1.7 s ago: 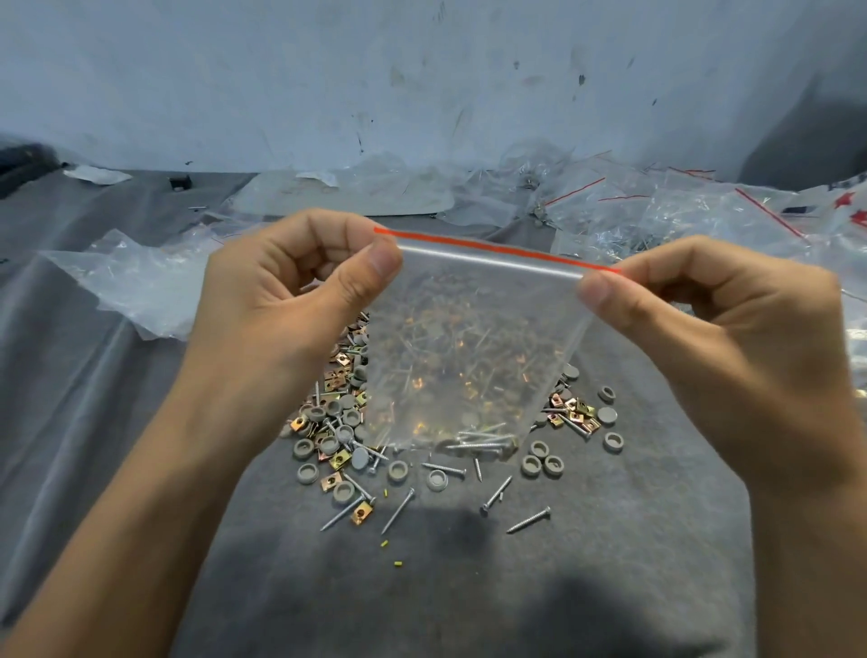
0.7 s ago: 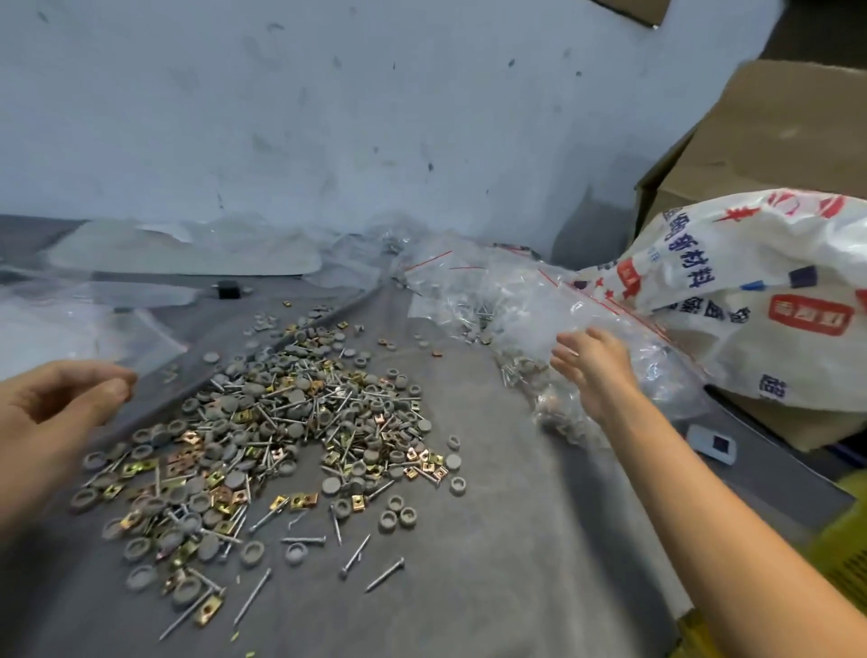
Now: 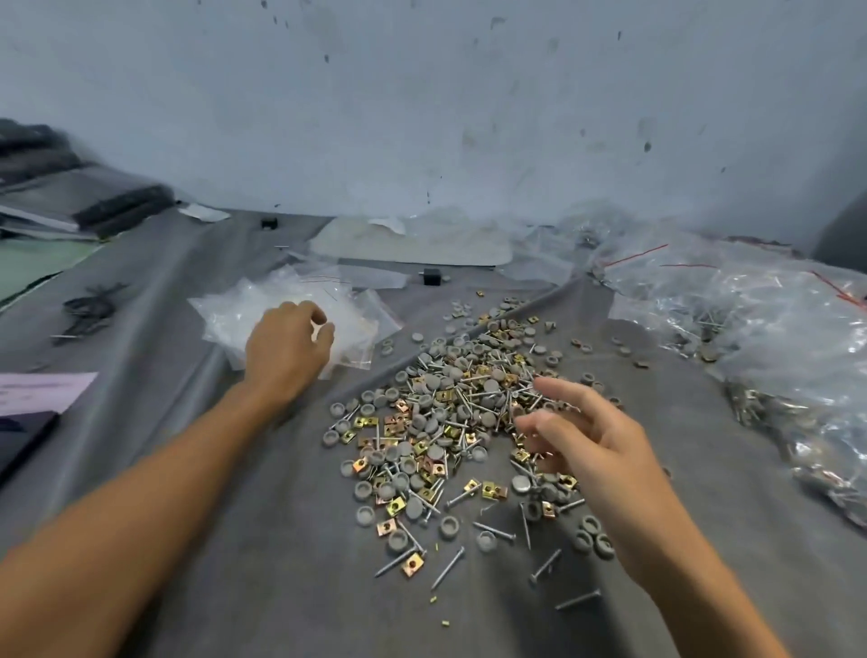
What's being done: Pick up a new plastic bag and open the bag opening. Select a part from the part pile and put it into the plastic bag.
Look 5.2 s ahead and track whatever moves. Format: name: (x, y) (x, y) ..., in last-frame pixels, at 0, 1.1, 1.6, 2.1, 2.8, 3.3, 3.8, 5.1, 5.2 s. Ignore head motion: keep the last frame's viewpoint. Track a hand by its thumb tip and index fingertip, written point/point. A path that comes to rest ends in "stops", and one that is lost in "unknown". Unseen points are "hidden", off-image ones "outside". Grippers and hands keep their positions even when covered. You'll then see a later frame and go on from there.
clear zip bag with red stripe: (322, 320) (371, 329) (394, 336) (465, 438) (425, 435) (472, 535) (485, 487) (550, 457) (547, 457)
left hand: (329, 326)/(319, 320) (344, 288)/(348, 279) (380, 324)/(397, 329) (442, 440)/(439, 397) (384, 387)/(396, 435) (464, 489)/(468, 492) (443, 451)/(448, 457) (430, 401)/(442, 384) (430, 400)/(450, 384)
right hand: (537, 412)/(531, 379) (507, 427)/(495, 408) (506, 401)/(513, 367) (497, 427)/(512, 439) (509, 471)/(482, 455) (498, 432)/(485, 447) (532, 404)/(525, 416) (533, 437)/(529, 426) (532, 437)/(528, 429)

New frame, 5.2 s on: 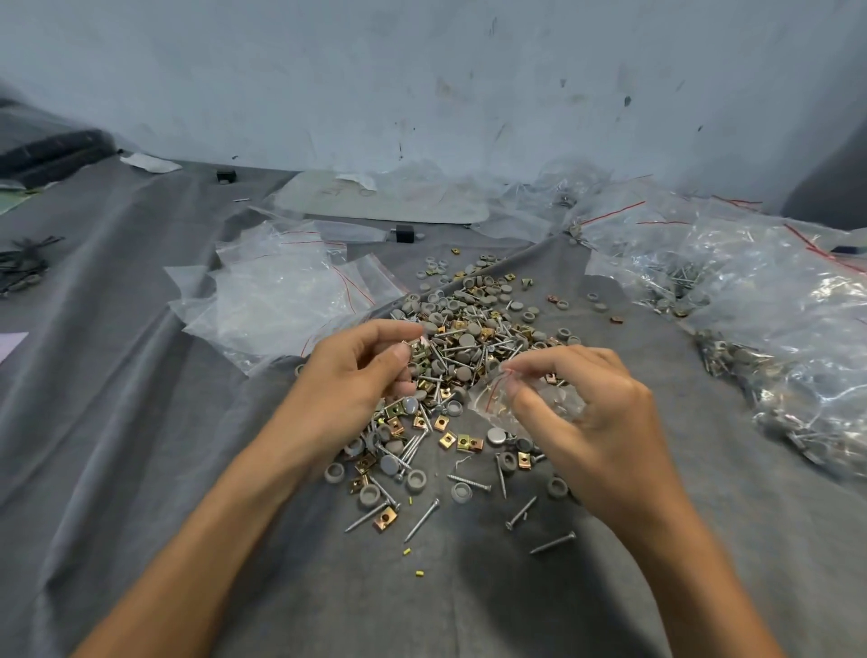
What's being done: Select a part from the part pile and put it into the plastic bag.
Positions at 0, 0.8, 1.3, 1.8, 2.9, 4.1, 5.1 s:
clear zip bag with red stripe: (526, 404) (520, 396) (525, 389) (527, 389) (505, 412) (523, 407) (537, 398)
left hand: (402, 351)/(423, 334) (477, 380)/(492, 351) (466, 425)/(482, 413) (469, 437)/(473, 425) (476, 393)/(477, 386) (478, 382)/(493, 377) (414, 442)/(390, 446)
right hand: (510, 385)/(506, 376) (510, 381)/(506, 361) (542, 360)/(531, 350) (536, 373)/(524, 361) (493, 394)/(480, 386) (535, 372)/(521, 367) (554, 359)/(539, 354)

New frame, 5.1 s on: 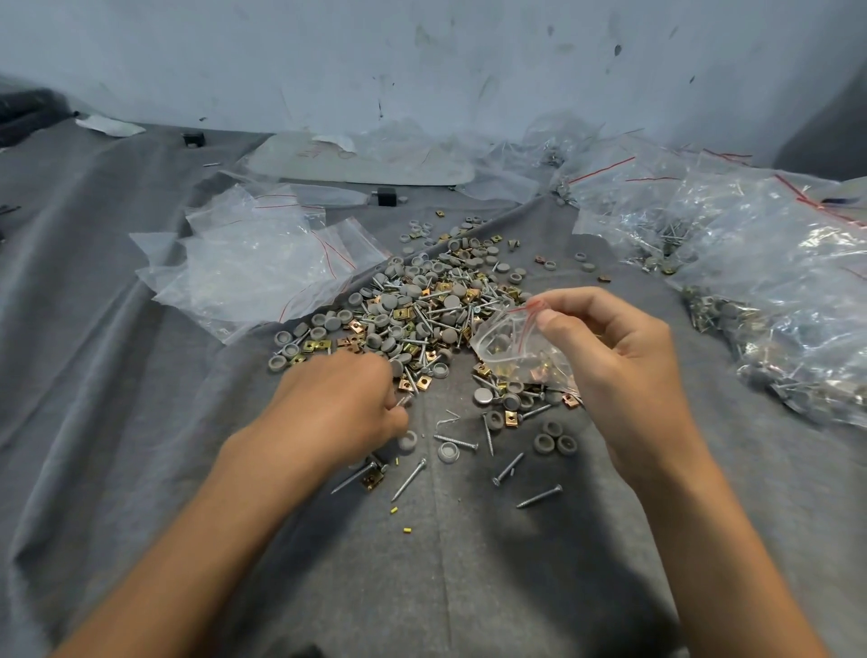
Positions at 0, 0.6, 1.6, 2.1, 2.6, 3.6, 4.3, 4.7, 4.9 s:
clear zip bag with red stripe: (523, 353) (517, 356) (506, 360) (502, 364) (504, 365) (535, 346) (529, 348) (529, 349) (522, 352)
long silver screw: (457, 442) (457, 442) (457, 442) (457, 442) (457, 442) (457, 442) (475, 460) hidden hidden
long silver screw: hidden hidden (426, 350) (472, 345) hidden hidden hidden hidden hidden
left hand: (400, 405)/(375, 410) (394, 417)/(371, 415) (427, 321)/(417, 352) (467, 321)/(468, 338) (475, 328)/(475, 332) (475, 436)/(448, 418) (492, 452)/(469, 431) (476, 379)/(460, 388) (458, 313)/(450, 329)
right hand: (540, 312)/(524, 307) (531, 318)/(517, 309) (522, 327)/(507, 320) (505, 330)/(496, 329) (516, 328)/(500, 324) (559, 295)/(549, 286) (546, 299)/(534, 295) (544, 301)/(532, 297) (538, 305)/(525, 300)

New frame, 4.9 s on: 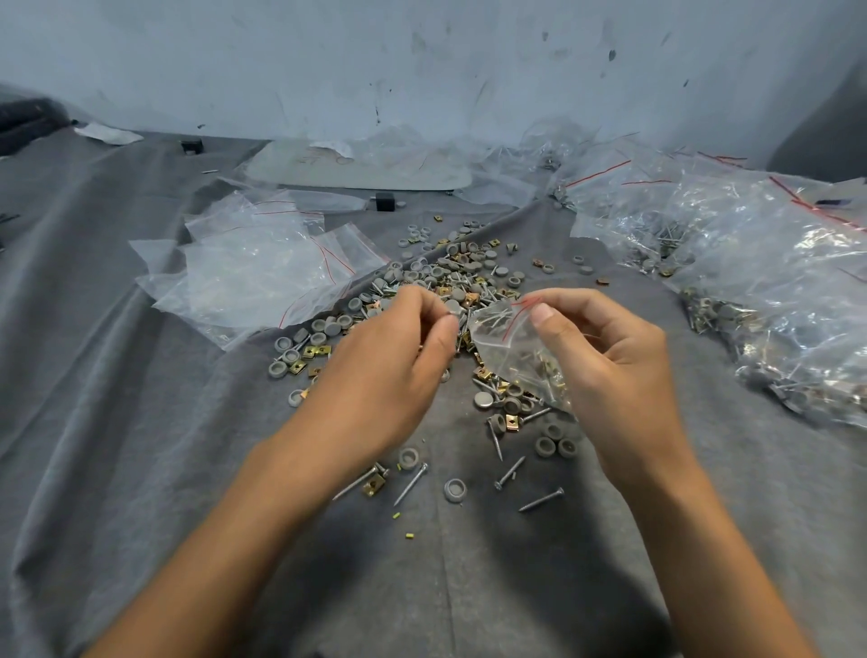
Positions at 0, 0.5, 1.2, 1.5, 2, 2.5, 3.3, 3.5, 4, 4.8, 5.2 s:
clear zip bag with red stripe: (522, 355) (505, 362) (509, 357) (522, 359) (528, 363) (522, 386) (656, 358) (672, 366) (636, 347) (559, 351) (554, 353)
left hand: (458, 318)/(450, 334) (462, 332)/(474, 320) (451, 327)/(447, 325) (433, 457)/(401, 447) (423, 424)/(406, 426) (480, 357)/(480, 347) (392, 309)/(367, 330) (377, 318)/(362, 340) (347, 379)/(349, 361) (410, 346)/(385, 334) (411, 346)/(424, 331)
right hand: (537, 309)/(524, 304) (509, 327)/(496, 322) (523, 319)/(511, 316) (534, 315)/(522, 312) (539, 318)/(522, 313) (524, 344)/(504, 334) (704, 314)/(712, 293) (710, 340)/(715, 316) (694, 292)/(697, 280) (588, 295)/(580, 288) (578, 298)/(570, 292)

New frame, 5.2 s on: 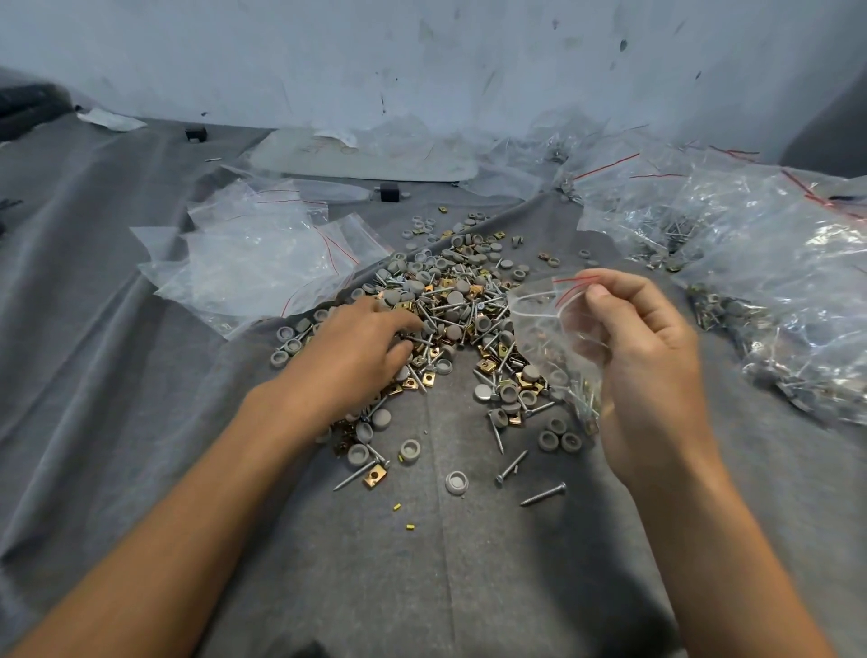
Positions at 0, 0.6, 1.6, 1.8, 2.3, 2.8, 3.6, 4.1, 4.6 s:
clear zip bag with red stripe: (559, 346) (545, 348) (519, 367) (515, 364) (516, 369) (519, 371) (552, 346) (546, 349) (531, 355)
left hand: (414, 337)/(427, 322) (394, 367)/(395, 354) (479, 343)/(479, 328) (475, 337)/(471, 319) (444, 332)/(486, 315) (475, 344)/(480, 353) (405, 337)/(399, 343) (398, 364)/(401, 358) (393, 337)/(384, 329)
right hand: (586, 290)/(577, 283) (563, 299)/(549, 293) (517, 324)/(497, 319) (520, 322)/(500, 320) (512, 328)/(494, 325) (527, 331)/(509, 323) (569, 305)/(572, 305) (559, 310)/(560, 311) (534, 327)/(537, 325)

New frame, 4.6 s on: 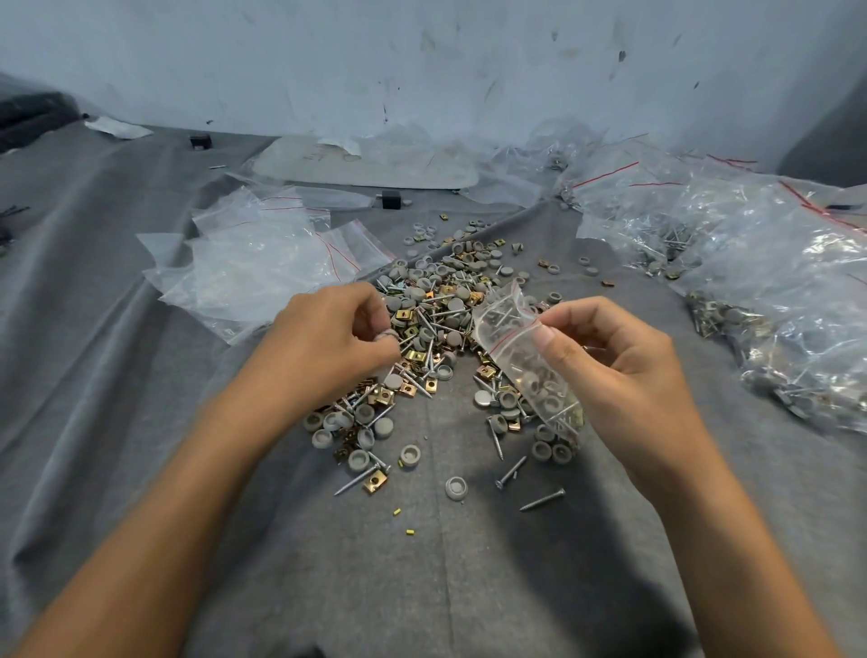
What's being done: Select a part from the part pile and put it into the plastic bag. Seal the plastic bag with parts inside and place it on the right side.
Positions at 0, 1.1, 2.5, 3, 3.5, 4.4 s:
clear zip bag with red stripe: (530, 362) (519, 370) (516, 371) (492, 351) (499, 370) (483, 365)
left hand: (394, 343)/(384, 336) (379, 307)/(383, 311) (482, 323)/(511, 306) (485, 278)/(477, 287) (452, 292)/(457, 288) (428, 303)/(433, 308)
right hand: (533, 334)/(536, 332) (523, 344)/(522, 341) (552, 300)/(499, 305) (622, 232)/(535, 249) (502, 309)/(505, 274) (556, 321)/(542, 318)

